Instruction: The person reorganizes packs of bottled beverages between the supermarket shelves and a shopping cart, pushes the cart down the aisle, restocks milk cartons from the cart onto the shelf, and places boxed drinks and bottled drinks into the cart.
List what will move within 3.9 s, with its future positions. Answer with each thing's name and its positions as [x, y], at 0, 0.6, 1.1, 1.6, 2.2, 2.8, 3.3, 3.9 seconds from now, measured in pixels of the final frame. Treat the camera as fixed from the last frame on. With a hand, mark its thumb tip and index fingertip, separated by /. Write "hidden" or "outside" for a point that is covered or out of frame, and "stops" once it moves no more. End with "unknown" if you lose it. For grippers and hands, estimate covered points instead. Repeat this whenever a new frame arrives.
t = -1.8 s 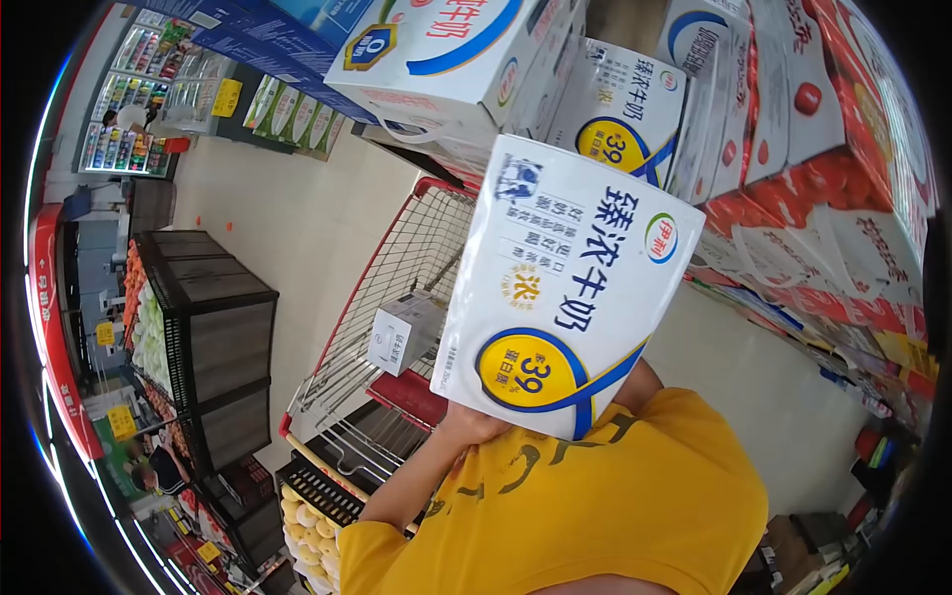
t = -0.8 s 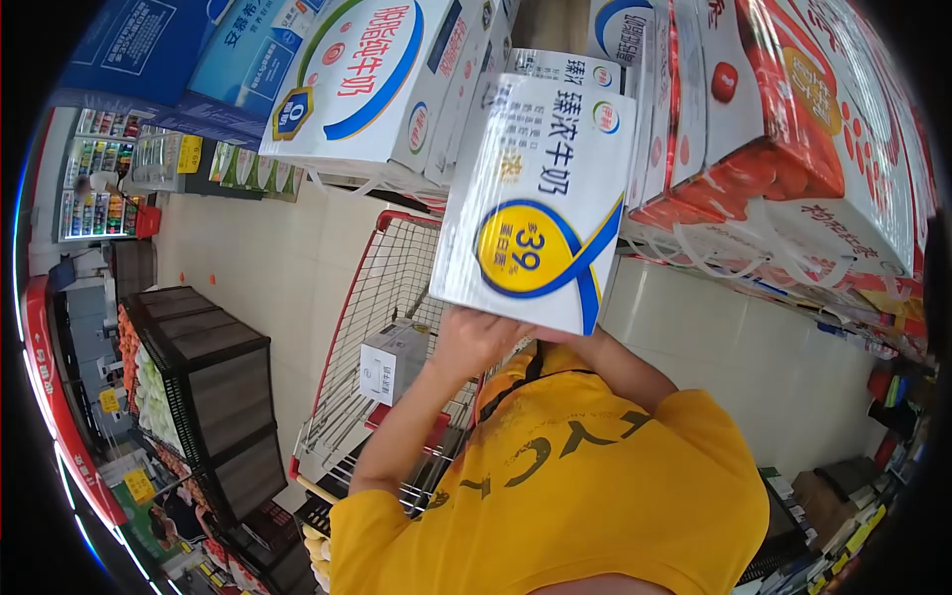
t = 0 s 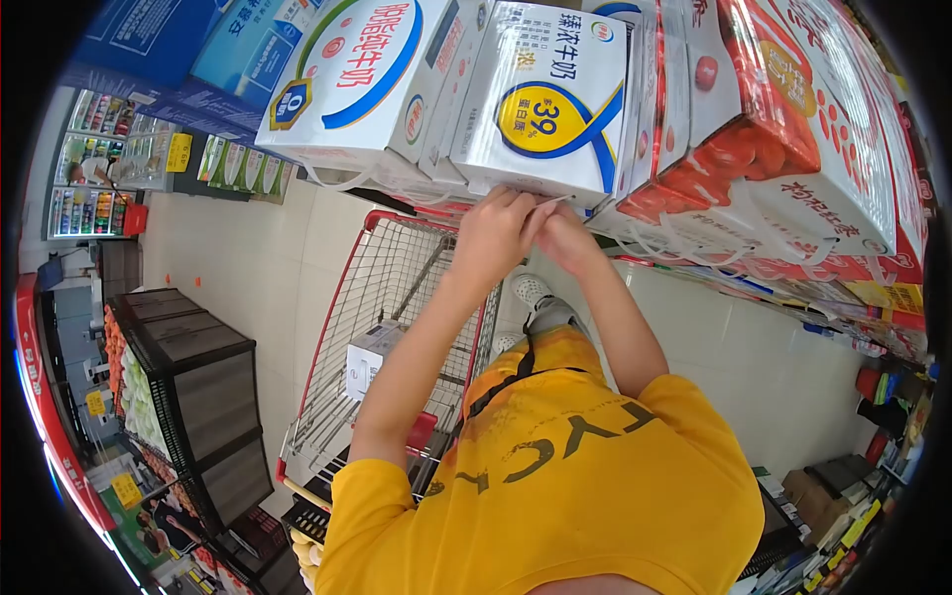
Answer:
white and blue milk carton: [372, 361] [372, 361] [372, 361] [370, 368] [393, 376] [409, 386] [346, 416] [440, 352]
left hand: [549, 210]/[530, 212] [534, 236]/[530, 223] [439, 369]/[418, 358] [375, 371]/[355, 371] [408, 386]/[399, 390] [399, 375]/[392, 388] [371, 490]/[354, 502] [444, 477]/[437, 467]
right hand: [530, 216]/[511, 199] [528, 227]/[508, 208] [536, 265]/[527, 263] [550, 293]/[544, 289] [555, 307]/[550, 303] [550, 307]/[543, 307] unknown

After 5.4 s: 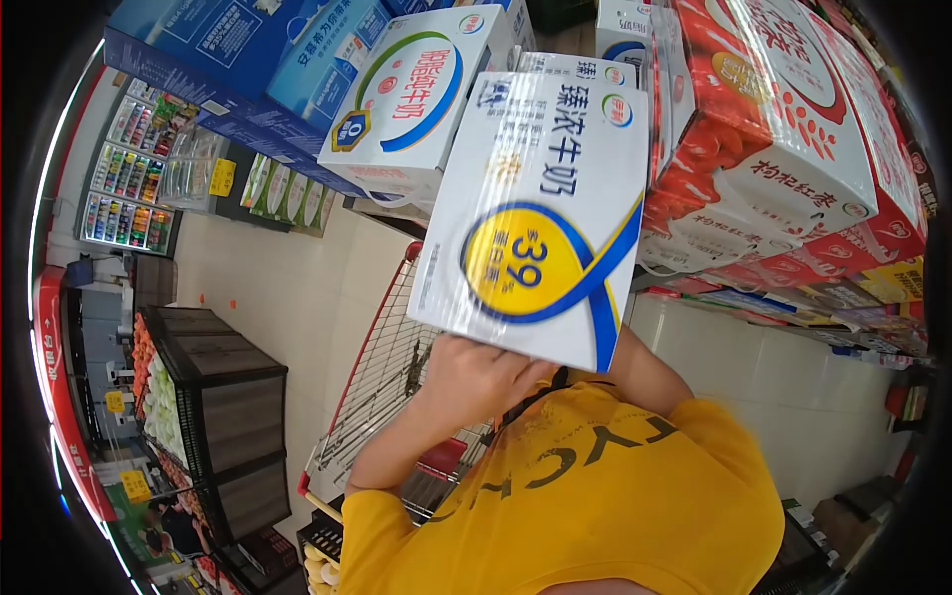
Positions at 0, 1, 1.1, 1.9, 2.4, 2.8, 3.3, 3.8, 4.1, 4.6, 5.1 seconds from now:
white and blue milk carton: [535, 220] [559, 111] [561, 108] [554, 138] [554, 138] [554, 138] [554, 138] [554, 138] [554, 138] hidden hidden
red-rimmed wire shopping cart: [387, 390] [387, 390] [387, 390] [424, 395] [422, 409] [436, 410] [489, 418] [524, 439] [546, 454] [569, 455] [597, 438]
left hand: [548, 361]/[533, 348] [594, 213]/[561, 215] [596, 205]/[560, 207] [515, 421]/[490, 403] [503, 414]/[494, 415] [511, 417]/[502, 418] [569, 434]/[558, 436] [612, 430]/[600, 435] [626, 443]/[615, 448] [645, 444]/[634, 449] [656, 435]/[644, 440]

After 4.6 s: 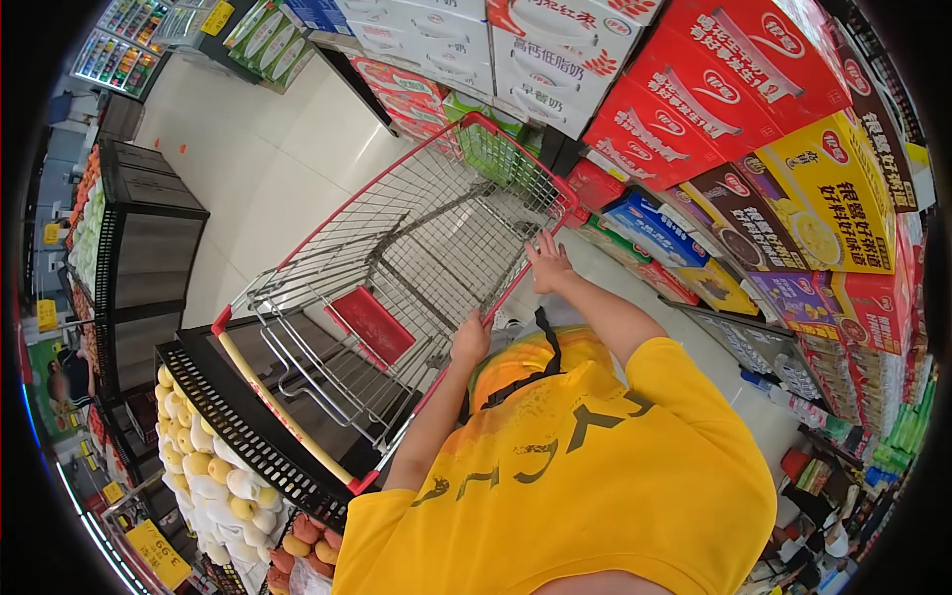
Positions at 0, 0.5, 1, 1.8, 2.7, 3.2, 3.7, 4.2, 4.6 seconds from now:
red-rimmed wire shopping cart: [399, 283] [438, 279] [455, 273] [434, 294] stops
red and white peanut milk box: [759, 57] [759, 57] [759, 57] [777, 38] [602, 250] [429, 270] [393, 271] stops
left hand: [491, 319]/[478, 322] [506, 314]/[493, 317] [518, 314]/[506, 316] [782, 116]/[773, 97] [610, 407]/[615, 383] [424, 244]/[408, 280] [394, 255]/[381, 277] [391, 269]/[380, 277] [559, 176]/[552, 149]
right hand: [540, 289]/[529, 243] [551, 279]/[536, 237] [557, 271]/[539, 231] [616, 256]/[606, 246] [661, 255]/[618, 273] [566, 244]/[524, 261] [659, 289]/[628, 285] [666, 299]/[647, 296] [658, 282]/[644, 278]

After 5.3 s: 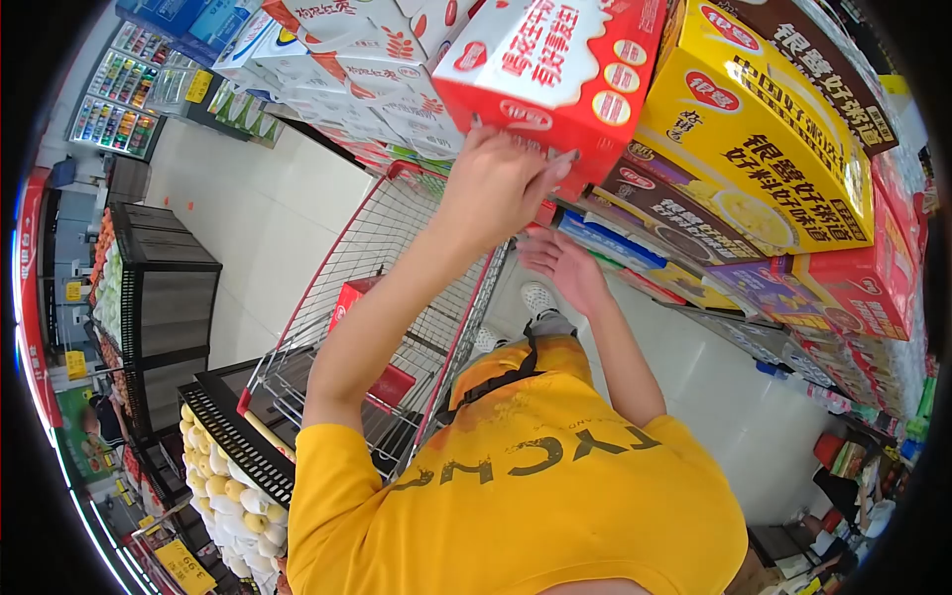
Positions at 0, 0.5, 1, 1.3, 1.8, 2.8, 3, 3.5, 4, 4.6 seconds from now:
red and white peanut milk box: [550, 77] [493, 233] [389, 338] [373, 339] [391, 339] [382, 332] stops
red and white peanut milk box: [541, 145] [541, 145] [541, 145] [541, 145] [541, 145] [541, 145] [554, 106] [549, 131] [474, 291] [398, 362]
left hand: [559, 171]/[535, 177] [476, 375]/[472, 354] [409, 371]/[400, 392] [376, 329]/[368, 354] [387, 333]/[379, 353] [412, 262]/[402, 249] [519, 197]/[515, 168] [539, 240]/[526, 240] [482, 394]/[462, 396] [392, 358]/[384, 379]
right hand: [559, 240]/[533, 233] [532, 238]/[498, 223] [422, 345]/[409, 318] [485, 285]/[466, 290] [559, 281]/[529, 275] [574, 267]/[545, 263] [584, 251]/[551, 246] [574, 230]/[544, 224] [490, 291]/[470, 288] [457, 305]/[440, 328]

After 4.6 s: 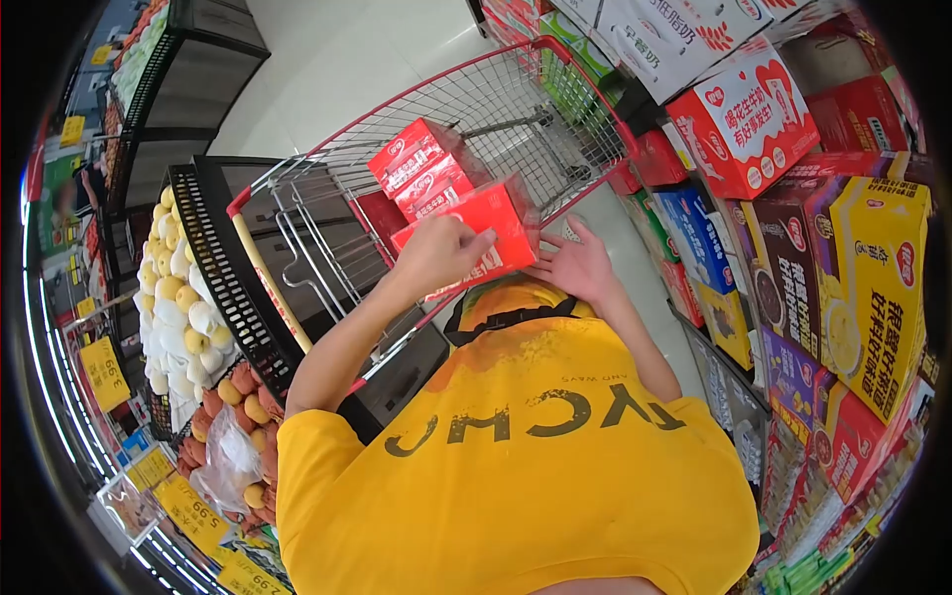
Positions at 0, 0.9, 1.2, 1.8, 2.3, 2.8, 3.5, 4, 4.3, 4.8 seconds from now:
red and white peanut milk box: [744, 119] [744, 119] [744, 119] [744, 119] [744, 119] [748, 118] [663, 186] [538, 213] [429, 193] [403, 205]
left hand: [492, 240]/[463, 257] [466, 239]/[442, 254] [464, 231]/[444, 247] [471, 233]/[456, 244] [611, 191]/[617, 170] [696, 191]/[703, 166] [616, 282]/[604, 269] [566, 331]/[544, 332] [471, 279]/[460, 279] [449, 270]/[442, 273]
right hand: [571, 216]/[533, 226] [580, 229]/[548, 227] [633, 232]/[600, 223] [647, 261]/[618, 248] [663, 261]/[638, 246] [689, 263]/[667, 247] [720, 220]/[692, 189] [597, 194]/[554, 191] [487, 149]/[454, 160] [494, 182]/[498, 181]

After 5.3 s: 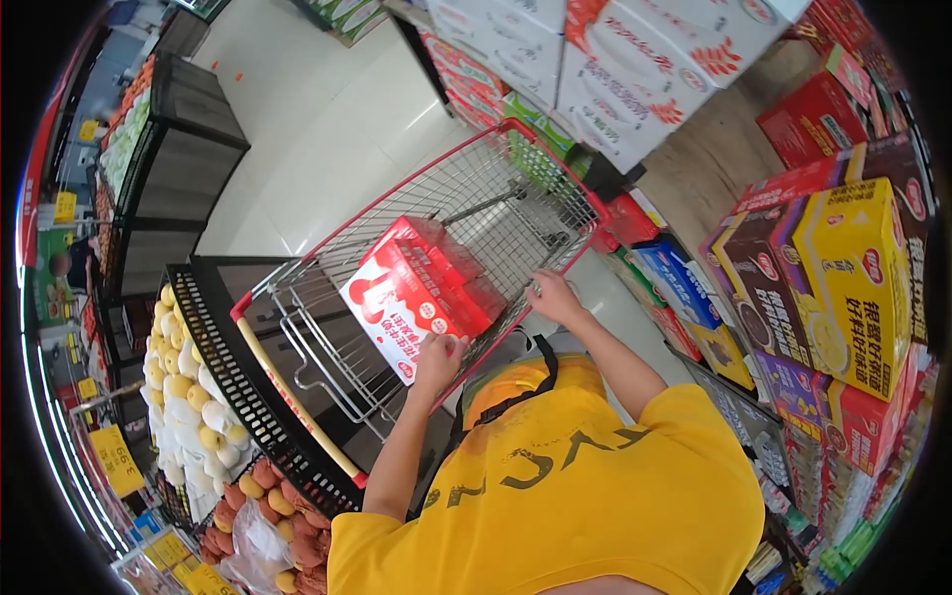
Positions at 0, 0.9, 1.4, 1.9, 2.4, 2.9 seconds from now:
red-rimmed wire shopping cart: [416, 283] [458, 277] [452, 285] [440, 298] [431, 319] [451, 338]
left hand: [461, 341]/[449, 349] [471, 344]/[462, 352] [474, 383]/[440, 376] [473, 388]/[448, 380] [474, 401]/[458, 395] [489, 420]/[467, 420]
right hand: [530, 289]/[534, 277] [565, 285]/[560, 278] [564, 287]/[556, 280] [562, 306]/[551, 284] [564, 334]/[559, 294] [588, 328]/[575, 298]

